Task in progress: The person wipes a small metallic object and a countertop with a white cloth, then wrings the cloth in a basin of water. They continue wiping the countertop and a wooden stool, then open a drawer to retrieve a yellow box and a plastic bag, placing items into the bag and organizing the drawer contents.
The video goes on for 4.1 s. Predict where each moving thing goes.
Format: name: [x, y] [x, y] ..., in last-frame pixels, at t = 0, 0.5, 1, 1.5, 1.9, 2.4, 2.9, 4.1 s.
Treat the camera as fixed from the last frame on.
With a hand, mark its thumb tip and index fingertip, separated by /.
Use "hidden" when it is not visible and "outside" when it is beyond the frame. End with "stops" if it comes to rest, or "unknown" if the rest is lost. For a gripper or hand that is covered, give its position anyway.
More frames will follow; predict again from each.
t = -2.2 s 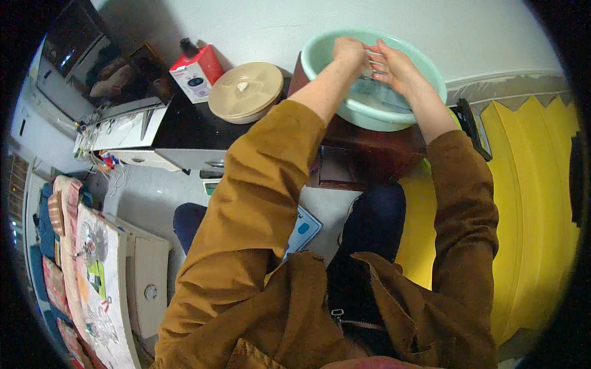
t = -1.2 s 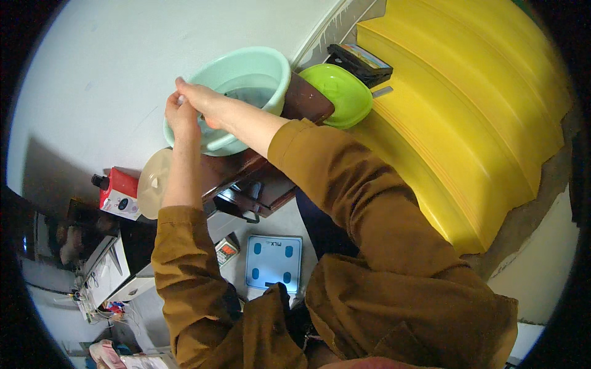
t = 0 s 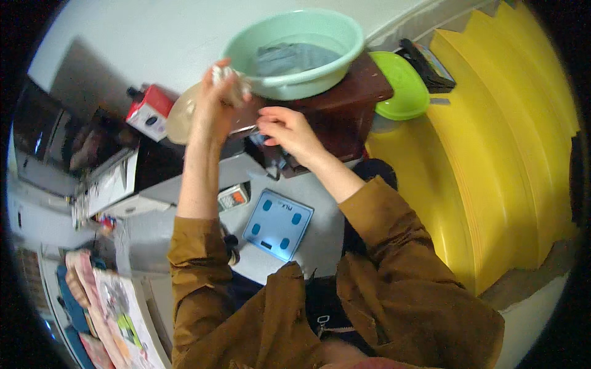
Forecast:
white wipe, larger sheet: [231, 83] [240, 175] [233, 174] [243, 166] [226, 177] [207, 198] [231, 186] [251, 96]
crumpled white tissue wad: hidden hidden [214, 198] [224, 213] [235, 217] hidden hidden [323, 92]
left hand: [228, 77]/[230, 62] [224, 186]/[233, 169] [218, 190]/[221, 180] [216, 202]/[226, 195] [229, 202]/[236, 195] [209, 195]/[214, 187] [233, 189]/[232, 179] [258, 85]/[262, 78]
right hand: [258, 125]/[254, 116] [247, 162]/[248, 166] [247, 141]/[241, 145] [263, 122]/[250, 125] [229, 192]/[227, 185] [227, 200]/[221, 193] [242, 186]/[237, 185] [329, 66]/[323, 72]

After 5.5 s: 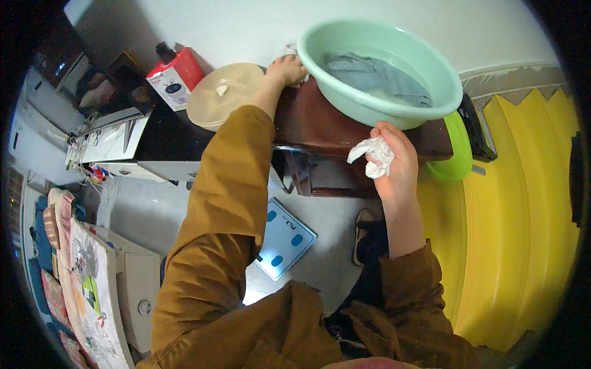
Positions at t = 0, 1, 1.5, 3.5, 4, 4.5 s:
white wipe, larger sheet: [294, 63] [348, 139] [392, 142] [241, 226] [228, 232] [202, 297]
crumpled white tissue wad: [374, 155] [425, 147] [430, 146] [294, 213] [249, 246] [218, 311]
left hand: [308, 67]/[301, 56] [337, 169]/[365, 152] [391, 167]/[406, 155] [238, 216]/[239, 211] [228, 236]/[232, 228] [196, 294]/[209, 295]
right hand: [387, 130]/[378, 125] [442, 132]/[437, 126] [446, 133]/[441, 128] [286, 211]/[281, 191] [249, 245]/[241, 226] [213, 307]/[202, 285]

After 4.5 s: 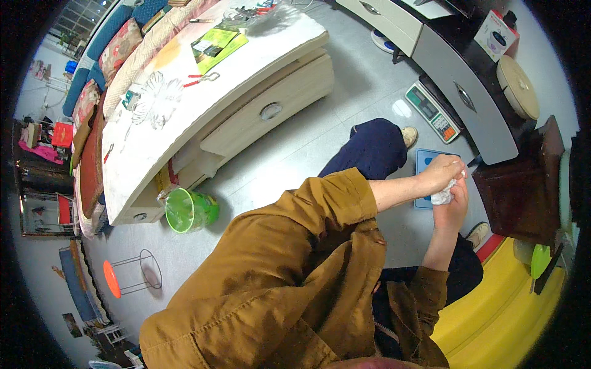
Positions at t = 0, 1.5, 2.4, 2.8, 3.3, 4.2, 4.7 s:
white wipe, larger sheet: [456, 173] hidden hidden hidden hidden [260, 105] [288, 90]
crumpled white tissue wad: [443, 194] [405, 201] [371, 86] [374, 88] [394, 94] [385, 96] [364, 113]
left hand: [461, 166]/[463, 178] [235, 128]/[223, 115] [276, 99]/[271, 82] [279, 106]/[277, 83] [320, 88]/[320, 64] [254, 121]/[263, 110] [282, 101]/[291, 91]
right hand: [453, 188]/[454, 163] [417, 200]/[419, 181] [375, 78]/[368, 68] [378, 81]/[371, 71] [400, 91]/[391, 82] [389, 90]/[380, 81] [369, 108]/[360, 96]

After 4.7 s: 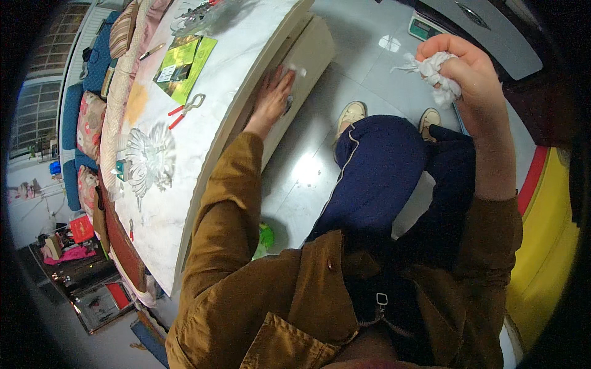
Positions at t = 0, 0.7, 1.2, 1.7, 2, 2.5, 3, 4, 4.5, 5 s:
white wipe, larger sheet: [290, 75] [309, 65] [302, 88] [327, 58] [316, 82] [274, 138] hidden hidden [233, 158] [244, 134]
crumpled white tissue wad: [438, 77] [463, 65] [471, 61] [477, 66] [473, 61] [435, 60] [418, 91] [369, 112] [375, 119] [368, 131]
left hand: [289, 91]/[294, 75] [302, 82]/[309, 67] [297, 98]/[304, 85] [323, 69]/[325, 57] [313, 87]/[316, 78] [269, 154]/[274, 137] [245, 174]/[229, 158] [278, 118]/[253, 105] [247, 167]/[237, 157] [249, 134]/[248, 132]
right hand: [442, 68]/[422, 53] [473, 62]/[451, 42] [483, 57]/[459, 34] [492, 67]/[474, 50] [490, 63]/[471, 46] [440, 53]/[419, 38] [420, 75]/[400, 61] [366, 98]/[349, 92] [374, 105]/[354, 99] [369, 120]/[349, 112]

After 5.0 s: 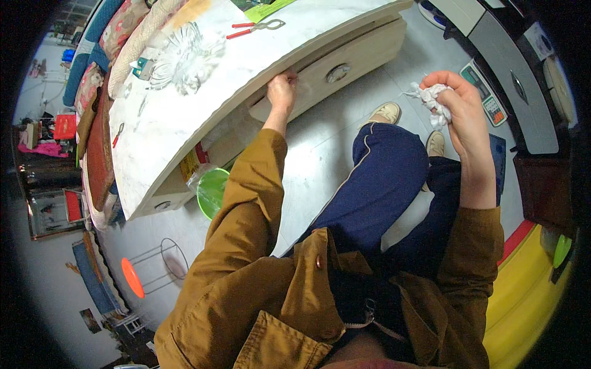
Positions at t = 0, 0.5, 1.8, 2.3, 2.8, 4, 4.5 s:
white wipe, larger sheet: [289, 78] [284, 81] [327, 101] [331, 99] [285, 120] [263, 128] [270, 143]
crumpled white tissue wad: [434, 102] [450, 104] [442, 79] [444, 80] [447, 81] [391, 93] [408, 92]
wide cream drawer with round metal handle: [337, 73] [337, 73] [337, 73] [337, 73] [337, 73] [340, 76] [350, 91]
left hand: [293, 81]/[293, 78] [294, 87]/[293, 86] [316, 93]/[311, 92] [318, 91]/[312, 90] [274, 115]/[268, 115] [260, 117]/[254, 107] [268, 135]/[262, 125]
right hand: [438, 95]/[426, 83] [453, 93]/[441, 85] [448, 74]/[433, 61] [451, 77]/[436, 63] [453, 78]/[438, 63] [394, 86]/[379, 79] [411, 83]/[398, 76]

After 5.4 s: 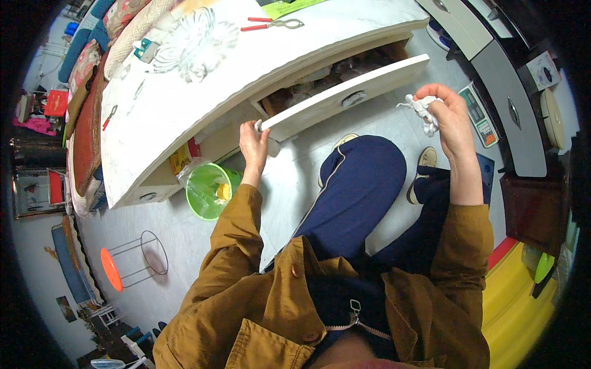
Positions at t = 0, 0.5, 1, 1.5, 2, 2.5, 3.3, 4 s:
white wipe, larger sheet: [269, 140] [267, 123] [273, 129] [159, 149] [160, 150] [161, 151] [147, 171] [154, 168]
crumpled white tissue wad: [425, 113] [430, 112] [417, 116] [412, 118] [333, 120] [318, 114] [232, 111] [201, 88]
wide cream drawer with round metal handle: [353, 99] [345, 82] [348, 75] stops
left hand: [268, 130]/[255, 123] [261, 110]/[245, 108] [263, 116]/[252, 111] [157, 149]/[150, 145] [243, 103]/[214, 87] [164, 142]/[149, 142] [152, 169]/[150, 164] [155, 166]/[151, 166]
right hand: [429, 105]/[418, 96] [436, 107]/[424, 95] [422, 107]/[411, 99] [417, 108]/[408, 101] [336, 110]/[324, 107] [323, 104]/[309, 96] [233, 98]/[220, 95] [198, 81]/[189, 82]

